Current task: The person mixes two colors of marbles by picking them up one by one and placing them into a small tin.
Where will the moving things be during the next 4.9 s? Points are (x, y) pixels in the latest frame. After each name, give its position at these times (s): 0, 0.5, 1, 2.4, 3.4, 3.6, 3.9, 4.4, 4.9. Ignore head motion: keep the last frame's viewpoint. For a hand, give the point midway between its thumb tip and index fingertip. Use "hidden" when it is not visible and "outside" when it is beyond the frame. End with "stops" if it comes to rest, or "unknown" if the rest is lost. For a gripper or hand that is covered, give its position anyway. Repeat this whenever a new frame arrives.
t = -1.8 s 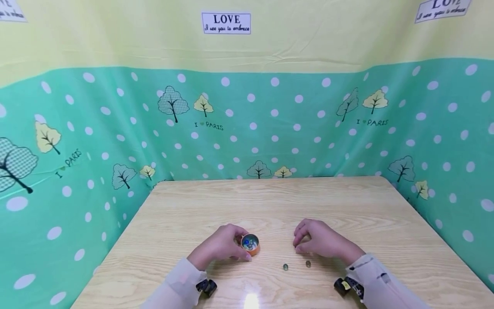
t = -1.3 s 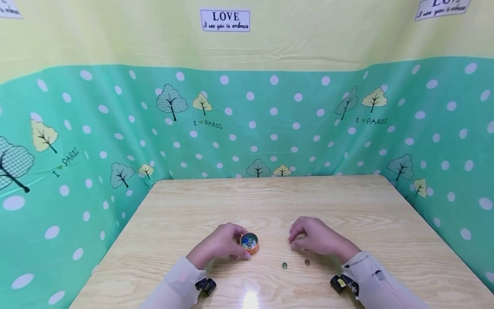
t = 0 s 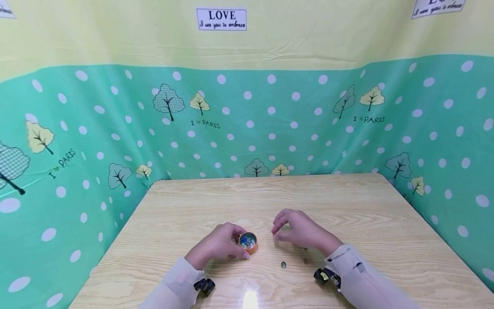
small glass marble: (274, 235) (268, 234) (264, 234) (251, 238) (251, 238) (250, 238) hidden hidden hidden
right hand: (271, 238) (265, 237) (261, 236) (246, 241) (246, 243) (247, 243) (247, 242) (249, 241) (254, 243)

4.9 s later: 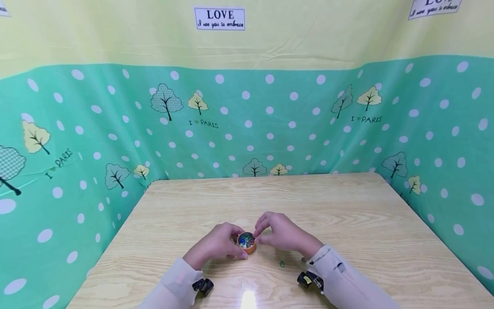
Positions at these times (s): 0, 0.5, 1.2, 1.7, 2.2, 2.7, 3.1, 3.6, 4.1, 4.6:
green glass marble: (282, 264) (282, 264) (282, 264) (282, 264) (282, 264) (280, 264) (280, 264) (278, 259) (275, 251) (270, 248)
right hand: (253, 243) (258, 247) (267, 252) (275, 257) (276, 263) (277, 266) (277, 267) (276, 262) (273, 254) (268, 250)

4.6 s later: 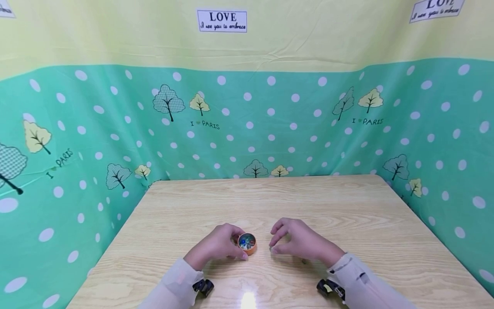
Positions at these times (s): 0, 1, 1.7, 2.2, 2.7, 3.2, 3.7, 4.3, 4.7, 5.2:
green glass marble: (271, 249) (260, 244) (254, 241) (251, 240) (249, 240) (249, 241) hidden hidden hidden hidden
right hand: (269, 251) (258, 247) (251, 245) (247, 243) (245, 244) (245, 245) (245, 245) (249, 246) (253, 248) (263, 246)

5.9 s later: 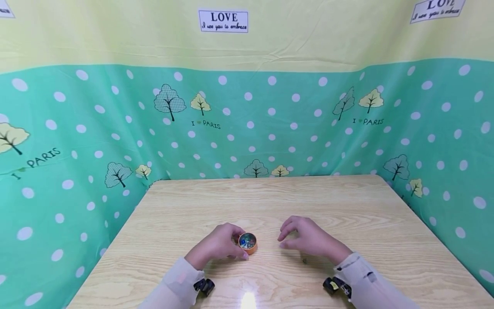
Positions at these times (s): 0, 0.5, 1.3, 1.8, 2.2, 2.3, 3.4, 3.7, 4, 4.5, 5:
amber glass marble: hidden hidden (304, 248) (304, 249) (303, 247) (302, 248) (280, 238) (276, 236) (271, 235) (267, 234) (263, 234)
right hand: (277, 245) (291, 247) (299, 253) (300, 252) (300, 250) (299, 249) (278, 241) (273, 239) (268, 238) (264, 238) (260, 238)

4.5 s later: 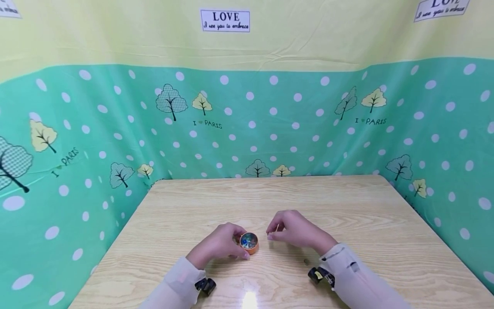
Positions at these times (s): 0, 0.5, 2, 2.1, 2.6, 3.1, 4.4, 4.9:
amber glass marble: (269, 234) (264, 234) (253, 236) (253, 236) (253, 239) hidden hidden hidden
right hand: (265, 238) (261, 238) (251, 240) (250, 241) (250, 243) (251, 244) (265, 244) (273, 249)

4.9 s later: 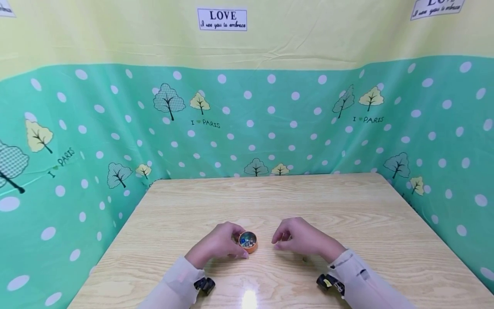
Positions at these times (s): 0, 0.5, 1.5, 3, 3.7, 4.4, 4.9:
brown glass marble: (305, 259) (305, 259) (305, 259) (303, 258) (298, 253) (282, 247) (272, 239)
right hand: (272, 248) (282, 252) (299, 264) (301, 262) (296, 255) (280, 251) (270, 243)

